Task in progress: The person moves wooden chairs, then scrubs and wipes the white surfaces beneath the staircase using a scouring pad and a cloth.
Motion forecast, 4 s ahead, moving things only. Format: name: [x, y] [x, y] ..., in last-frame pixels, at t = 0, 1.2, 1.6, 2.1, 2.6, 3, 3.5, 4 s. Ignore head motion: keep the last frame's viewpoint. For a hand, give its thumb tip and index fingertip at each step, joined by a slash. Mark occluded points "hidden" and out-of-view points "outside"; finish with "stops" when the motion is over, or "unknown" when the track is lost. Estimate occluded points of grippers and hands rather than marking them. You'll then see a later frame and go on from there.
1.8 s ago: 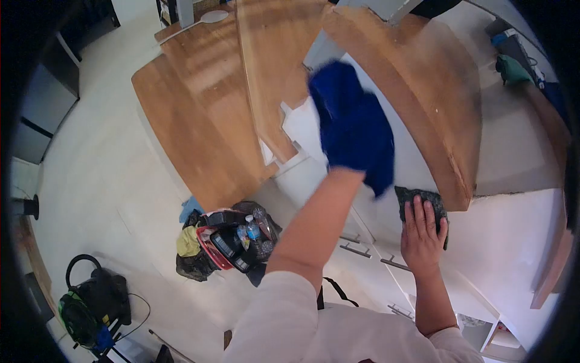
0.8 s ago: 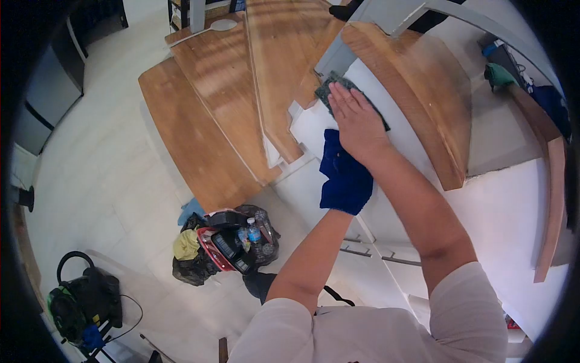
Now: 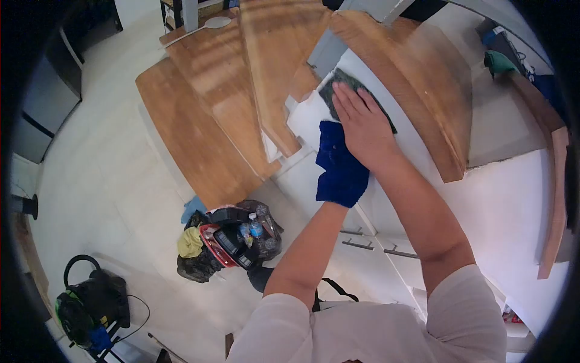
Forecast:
blue microfiber cloth: [341, 167] [350, 112] [346, 111] [341, 77] [267, 150] [266, 194] [272, 189] [279, 184]
dark green scouring pad: [354, 102] [375, 291] [414, 196] [383, 130] [347, 144] [346, 156] [344, 153] [323, 134]
left hand: [362, 140]/[352, 124] [382, 104]/[368, 80] [374, 98]/[366, 74] [356, 91]/[355, 74] [293, 139]/[297, 117] [254, 174]/[256, 160] [269, 174]/[270, 162] [277, 170]/[279, 155]
right hand: [348, 121]/[342, 96] [453, 282]/[462, 250] [410, 224]/[403, 212] [361, 143]/[353, 123] [344, 162]/[333, 144] [342, 177]/[330, 161] [339, 173]/[328, 156] [325, 158]/[313, 142]

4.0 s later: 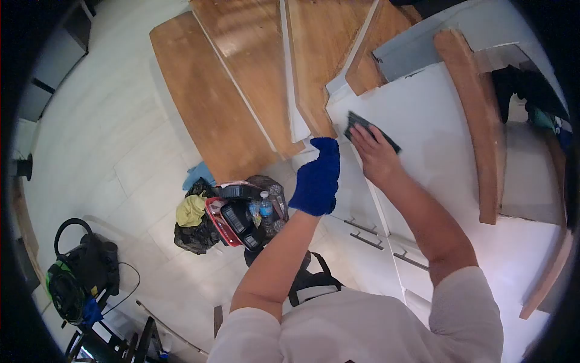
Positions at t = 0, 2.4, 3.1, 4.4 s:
blue microfiber cloth: [316, 178] [323, 155] [313, 165] [410, 184]
dark green scouring pad: [370, 132] [383, 152] [368, 133] [450, 219]
left hand: [317, 162]/[320, 146] [319, 145]/[329, 127] [328, 144]/[334, 135] [417, 177]/[412, 157]
right hand: [367, 158]/[357, 138] [376, 169]/[363, 149] [368, 158]/[356, 140] [436, 223]/[432, 214]

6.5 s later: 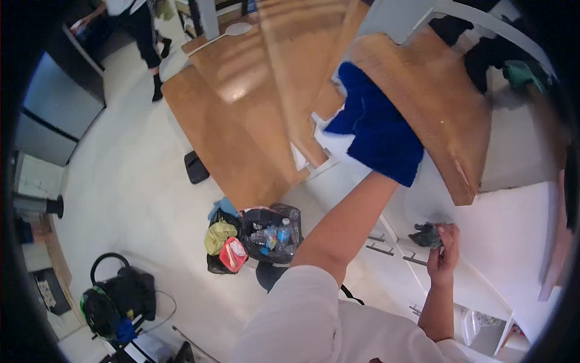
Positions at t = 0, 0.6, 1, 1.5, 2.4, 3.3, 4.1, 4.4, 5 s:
blue microfiber cloth: [376, 127] [380, 144] [362, 142] [380, 145] [287, 201] [202, 219] [275, 270] [292, 273] [293, 273]
dark green scouring pad: [426, 236] [444, 246] [444, 242] [411, 234] [308, 228] [203, 228] [255, 276] [287, 286] hidden
black plastic food tray: [196, 167] [196, 167] [196, 167] [196, 167] [196, 167] [197, 169] [212, 203] [269, 245] hidden
left hand: [418, 127]/[412, 115] [411, 144]/[406, 125] [377, 142]/[372, 138] [401, 135]/[392, 124] [292, 211]/[305, 191] [198, 173]/[187, 178] [196, 215]/[194, 198] [249, 244]/[263, 232] [278, 262]/[289, 256]
right hand: [438, 241]/[439, 228] [448, 253]/[466, 245] [450, 248]/[464, 243] [418, 236]/[433, 232] [310, 202]/[316, 188] [201, 218]/[204, 217] [256, 261]/[265, 253] [278, 268]/[281, 267] [281, 269]/[284, 268]

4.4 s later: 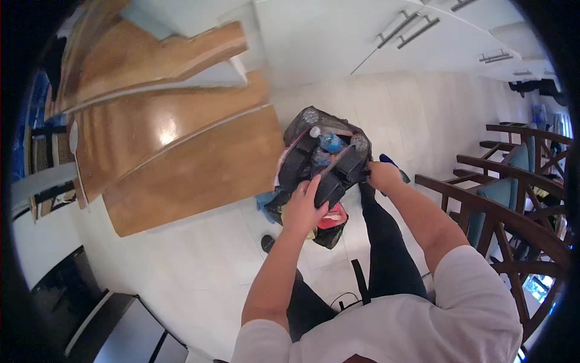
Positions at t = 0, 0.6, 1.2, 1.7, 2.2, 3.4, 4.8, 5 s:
blue microfiber cloth: [388, 162] [393, 162] [400, 163] [336, 123] [348, 125] hidden [269, 205] [272, 238]
dark green scouring pad: [401, 178] hidden hidden hidden hidden [393, 180] [418, 181] [394, 216]
black plastic food tray: [339, 177] hidden hidden [350, 181] stops
black trash bag with bottles: [326, 152] [328, 155] [330, 148] [329, 140] [329, 147] [334, 149] [377, 164] [377, 164]
red and black takeout container: [294, 163] [294, 163] [277, 158] [306, 149] [314, 149] [323, 159] stops
left hand: [325, 206]/[316, 177] [364, 171]/[361, 152] [243, 187]/[252, 180] [278, 172]/[282, 171] [290, 174]/[289, 176] [286, 157]/[283, 157] [249, 214]/[239, 210] [257, 228]/[249, 228]
right hand: [371, 177]/[372, 171] [376, 173]/[375, 169] [345, 168]/[339, 141] [327, 162]/[308, 146] [340, 161]/[333, 158] [383, 159]/[384, 157] [399, 157]/[399, 151] [373, 193]/[367, 187]

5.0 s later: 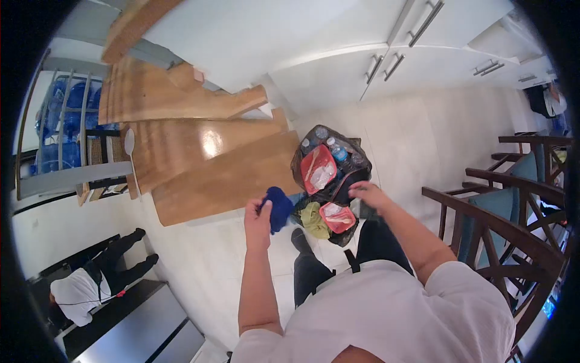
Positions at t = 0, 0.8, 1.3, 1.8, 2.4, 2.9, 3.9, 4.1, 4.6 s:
blue microfiber cloth: [277, 209] [408, 158] [297, 156] [262, 75] outside outside [326, 6] outside hidden
dark green scouring pad: [367, 210] [458, 148] [489, 63] hidden hidden hidden hidden hidden hidden
left hand: [270, 203]/[266, 203] [448, 141]/[432, 129] [358, 129]/[330, 115] [261, 43]/[247, 51] outside outside outside unknown
right hand: [350, 192]/[349, 189] [437, 146]/[419, 94] [469, 14]/[477, 18] unknown

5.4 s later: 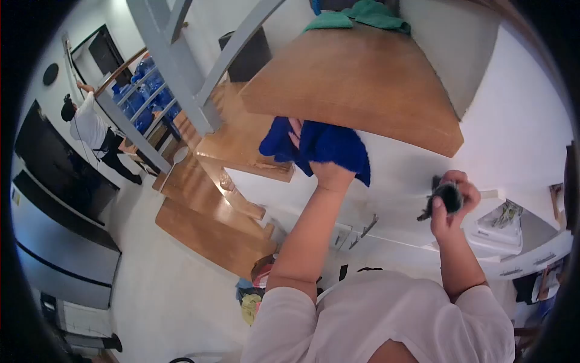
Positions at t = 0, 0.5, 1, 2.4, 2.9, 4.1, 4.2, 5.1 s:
blue microfiber cloth: [317, 147] [339, 155] [368, 161] [324, 161] stops
dark green scouring pad: [443, 198] [518, 203] [517, 136] [426, 170] [434, 174] [409, 162] [425, 171] [409, 167]
left hand: [351, 142]/[325, 116] [378, 140]/[344, 114] [408, 159]/[390, 126] [344, 147]/[305, 133] [344, 148]/[306, 132] [346, 154]/[324, 130] stops
right hand: [442, 196]/[460, 188] [496, 191]/[507, 198] [490, 150]/[495, 126] [410, 181]/[401, 159] [414, 185]/[409, 162] [399, 179]/[386, 157] [409, 183]/[400, 165] [390, 182]/[384, 160]

